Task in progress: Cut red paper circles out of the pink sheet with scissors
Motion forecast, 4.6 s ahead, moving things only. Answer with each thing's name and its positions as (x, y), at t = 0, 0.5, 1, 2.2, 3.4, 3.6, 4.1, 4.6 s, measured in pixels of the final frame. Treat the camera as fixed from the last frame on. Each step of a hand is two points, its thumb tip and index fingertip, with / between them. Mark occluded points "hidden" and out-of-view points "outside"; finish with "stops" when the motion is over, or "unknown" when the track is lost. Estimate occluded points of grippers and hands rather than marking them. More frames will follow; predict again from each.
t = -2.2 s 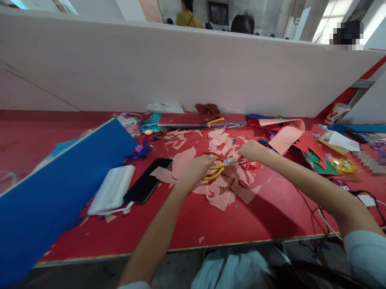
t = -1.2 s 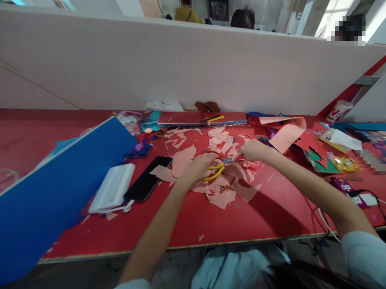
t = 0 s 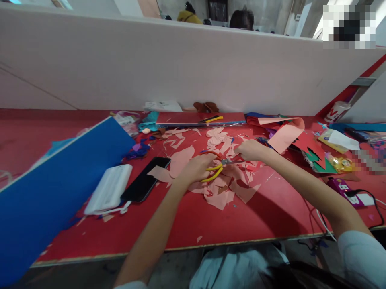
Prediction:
rounded red paper piece: (238, 159) (237, 159) (237, 159) (238, 159) (234, 157) (226, 161) (223, 157) (223, 157)
left hand: (214, 169)/(219, 161) (217, 169)/(218, 162) (214, 167)/(218, 162) (214, 167)/(219, 161) (219, 160)/(221, 162) (224, 162)/(221, 168) (221, 158)/(215, 166) (222, 158)/(218, 166)
right hand: (244, 154)/(240, 157) (244, 155)/(240, 157) (243, 155)/(239, 158) (244, 154)/(241, 157) (232, 154)/(235, 156) (225, 160)/(228, 163) (227, 162)/(228, 162) (230, 161)/(233, 163)

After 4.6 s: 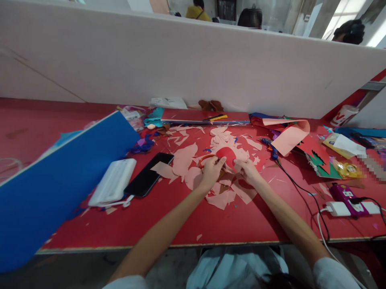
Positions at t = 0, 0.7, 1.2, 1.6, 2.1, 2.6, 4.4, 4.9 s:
right hand: (233, 160)/(236, 163) (234, 162)/(239, 171) (235, 163)/(238, 168) (235, 162)/(237, 168) (236, 161)/(234, 165) (235, 161)/(231, 161) (234, 161)/(234, 165) (235, 161)/(234, 165)

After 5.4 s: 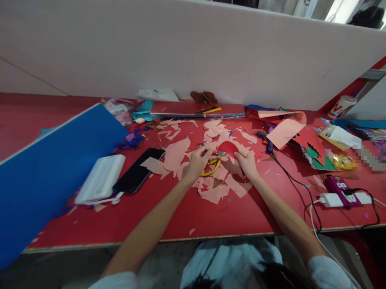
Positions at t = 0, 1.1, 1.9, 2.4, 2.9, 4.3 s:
rounded red paper piece: (229, 149) (222, 152) (220, 155) (223, 159) stops
left hand: (213, 151)/(214, 154) (224, 155)/(222, 159) (224, 155)/(219, 168) (228, 162)/(218, 169) unknown
right hand: (235, 152)/(232, 154) (228, 156)/(226, 153) (226, 158)/(224, 158) (229, 159)/(230, 159) (227, 162)/(226, 162) (226, 164)/(227, 164)

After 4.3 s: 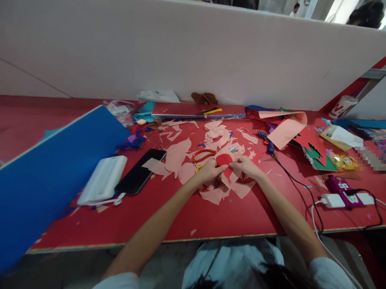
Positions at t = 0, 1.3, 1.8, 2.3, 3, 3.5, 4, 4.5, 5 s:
scissors with yellow and red handles: (209, 155) (209, 155) (209, 155) (217, 158) (209, 146) (217, 151) stops
rounded red paper piece: (224, 161) (225, 159) (226, 159) (236, 152) (239, 148) stops
left hand: (229, 167)/(222, 172) (224, 157)/(219, 169) (220, 155)/(216, 162) (216, 164)/(214, 161) (208, 157)/(207, 150) (214, 161)/(218, 150) (215, 162)/(220, 152) stops
right hand: (227, 165)/(228, 165) (229, 160)/(234, 163) (230, 159)/(237, 162) (239, 152)/(248, 156) (243, 149)/(251, 153) stops

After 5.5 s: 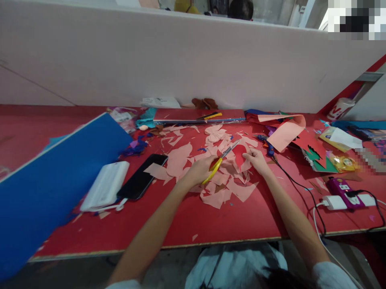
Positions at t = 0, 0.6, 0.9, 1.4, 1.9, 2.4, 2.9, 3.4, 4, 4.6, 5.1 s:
rounded red paper piece: (239, 154) (242, 156) (240, 156) (240, 159) (239, 161) (240, 160) (240, 160) (240, 160) (240, 160) (239, 164) (239, 164)
right hand: (242, 154)/(251, 158) (244, 155)/(255, 157) (244, 156)/(254, 158) (244, 157)/(253, 159) (244, 158)/(252, 160) (243, 159)/(251, 160) (244, 159)/(251, 160) (244, 159)/(252, 160) (245, 159)/(252, 161) stops

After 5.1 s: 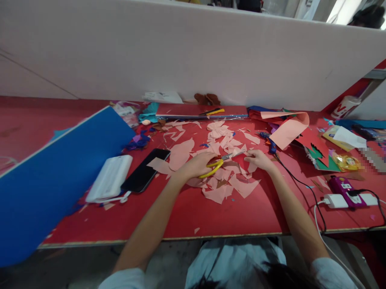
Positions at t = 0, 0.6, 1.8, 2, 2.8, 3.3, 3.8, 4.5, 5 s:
rounded red paper piece: (241, 161) (241, 160) (240, 160) (240, 160) (235, 165) (235, 169) (230, 159) stops
left hand: (218, 166)/(220, 162) (215, 168)/(220, 165) (218, 162)/(217, 159) (216, 161)/(210, 159) (231, 165)/(232, 158) (233, 167)/(232, 175) (226, 157)/(227, 162) (225, 155)/(225, 161) (225, 156)/(224, 163)
right hand: (245, 159)/(252, 160) (245, 159)/(253, 159) (245, 159)/(253, 160) (245, 158)/(253, 159) (238, 164)/(247, 164) (237, 167)/(246, 166) (236, 161)/(238, 163) (233, 161)/(233, 161) (233, 160)/(233, 160)

